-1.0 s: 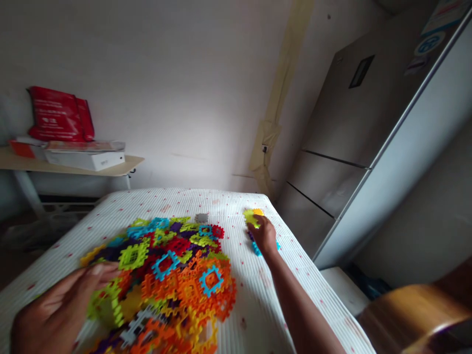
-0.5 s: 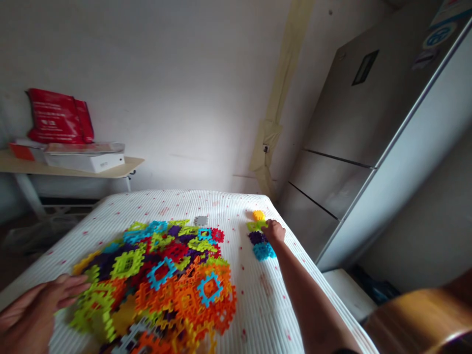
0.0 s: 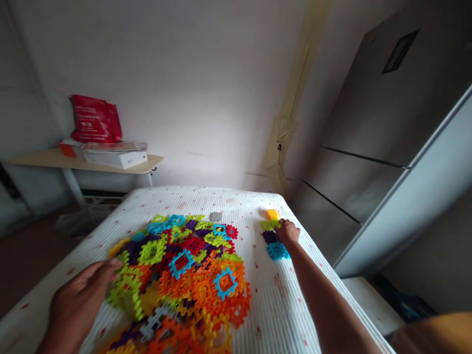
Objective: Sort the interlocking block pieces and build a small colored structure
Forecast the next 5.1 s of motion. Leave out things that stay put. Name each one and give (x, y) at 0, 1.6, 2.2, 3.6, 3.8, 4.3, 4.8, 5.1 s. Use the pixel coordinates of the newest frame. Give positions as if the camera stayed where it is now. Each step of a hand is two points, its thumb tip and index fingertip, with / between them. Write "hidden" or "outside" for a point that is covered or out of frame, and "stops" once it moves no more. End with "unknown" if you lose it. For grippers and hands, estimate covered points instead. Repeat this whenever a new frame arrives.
solid lime green block piece: hidden (118, 266) (145, 256) (275, 224) stops
left hand: (118, 261)/(118, 266) (104, 278)/(110, 258) (123, 265)/(124, 248) unknown
right hand: (277, 225)/(278, 223) (235, 240)/(231, 239) (221, 248)/(218, 241) (278, 226)/(282, 223) (278, 226)/(280, 224) (278, 218)/(282, 215) (268, 208)/(269, 206) (262, 209)/(264, 206)

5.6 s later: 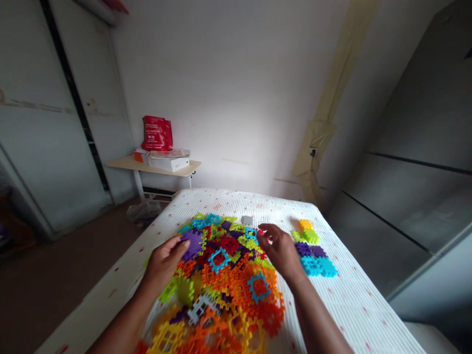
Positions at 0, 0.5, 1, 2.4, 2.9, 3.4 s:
solid purple block piece: (191, 244) (209, 254) (213, 255) (323, 245) (319, 249) (318, 250)
purple lattice block piece: hidden (200, 272) (203, 273) hidden hidden (208, 266)
left hand: (190, 240)/(192, 237) (210, 253)/(207, 251) (211, 257)/(207, 253) unknown
right hand: (260, 235)/(258, 229) (209, 275)/(215, 249) (209, 276)/(217, 249) (328, 250)/(330, 248) (322, 254)/(325, 251) (318, 252)/(323, 248)

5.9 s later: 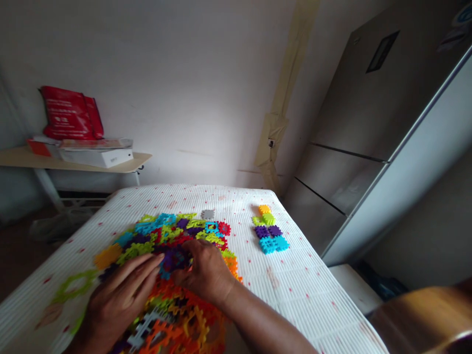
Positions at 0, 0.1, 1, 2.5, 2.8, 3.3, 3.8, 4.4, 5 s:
purple lattice block piece: (174, 259) (203, 236) (261, 230) hidden hidden hidden hidden (261, 231) (261, 231)
solid purple block piece: hidden hidden hidden hidden hidden (148, 264) (149, 264) (149, 262) (158, 264)
light blue square frame piece: (172, 263) (172, 263) (172, 263) (172, 263) (172, 263) (158, 273) (154, 276) (144, 295) (144, 295)
right hand: (180, 269)/(183, 253) (205, 248)/(206, 232) (263, 233)/(266, 228) (256, 222)/(259, 219) (245, 223)/(248, 217) (238, 225)/(239, 220) (238, 226)/(238, 221) (231, 228)/(231, 224) (158, 282)/(166, 257)

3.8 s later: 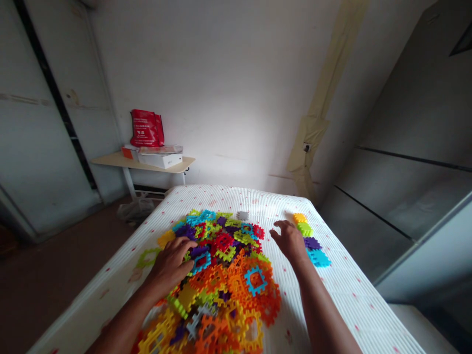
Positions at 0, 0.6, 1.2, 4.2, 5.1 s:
solid purple block piece: (198, 252) (200, 250) (209, 253) (312, 240) (309, 240)
light blue square frame piece: (201, 263) (196, 275) stops
left hand: (188, 260)/(196, 248) (188, 250)/(190, 252) (198, 257)/(202, 261) (191, 248)/(189, 244) (179, 238)/(180, 234)
right hand: (273, 231)/(274, 226) (267, 232)/(267, 228) (209, 268)/(213, 248) (311, 245)/(315, 238) (313, 240)/(317, 238)

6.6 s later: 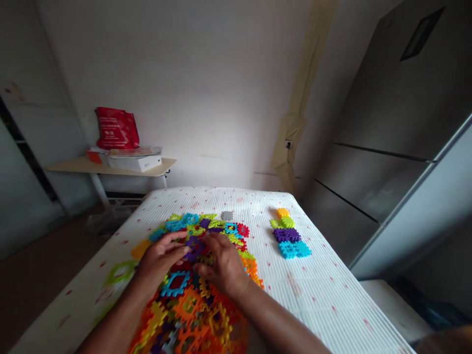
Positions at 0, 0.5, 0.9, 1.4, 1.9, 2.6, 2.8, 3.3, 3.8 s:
purple lattice block piece: (193, 248) (238, 223) (282, 232) stops
left hand: (190, 245)/(187, 235) (178, 237)/(177, 234) (169, 241)/(169, 239) (172, 242)/(171, 239) (161, 234)/(162, 230) (166, 252)/(171, 239) (173, 249)/(175, 235) (194, 218)/(195, 218) (214, 225)/(213, 219)
right hand: (194, 268)/(200, 239) (239, 232)/(242, 221) (283, 232)/(289, 230) (278, 235)/(286, 231) (279, 235)/(285, 232) (277, 227)/(282, 224) (272, 227)/(277, 223) (272, 225)/(276, 221) (275, 223)/(277, 219)

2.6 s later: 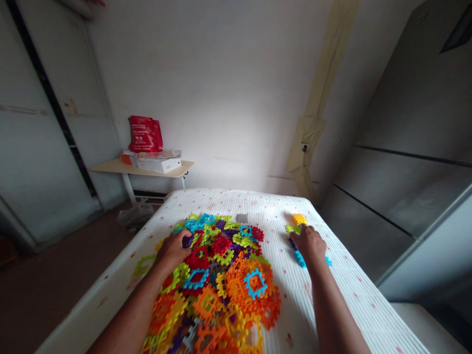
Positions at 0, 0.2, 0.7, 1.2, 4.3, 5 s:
dark purple block piece: (229, 234) (229, 234) (229, 234) (227, 231) (309, 240) (310, 241)
left hand: (186, 249)/(191, 237) (192, 247)/(194, 234) (212, 219)/(213, 219) (229, 226)/(228, 221) (153, 254)/(153, 244) (191, 256)/(199, 247)
right hand: (294, 233)/(299, 231) (289, 233)/(293, 229) (288, 230)/(292, 226) (291, 229)/(293, 225) (315, 242)/(317, 239) (319, 232)/(320, 231)

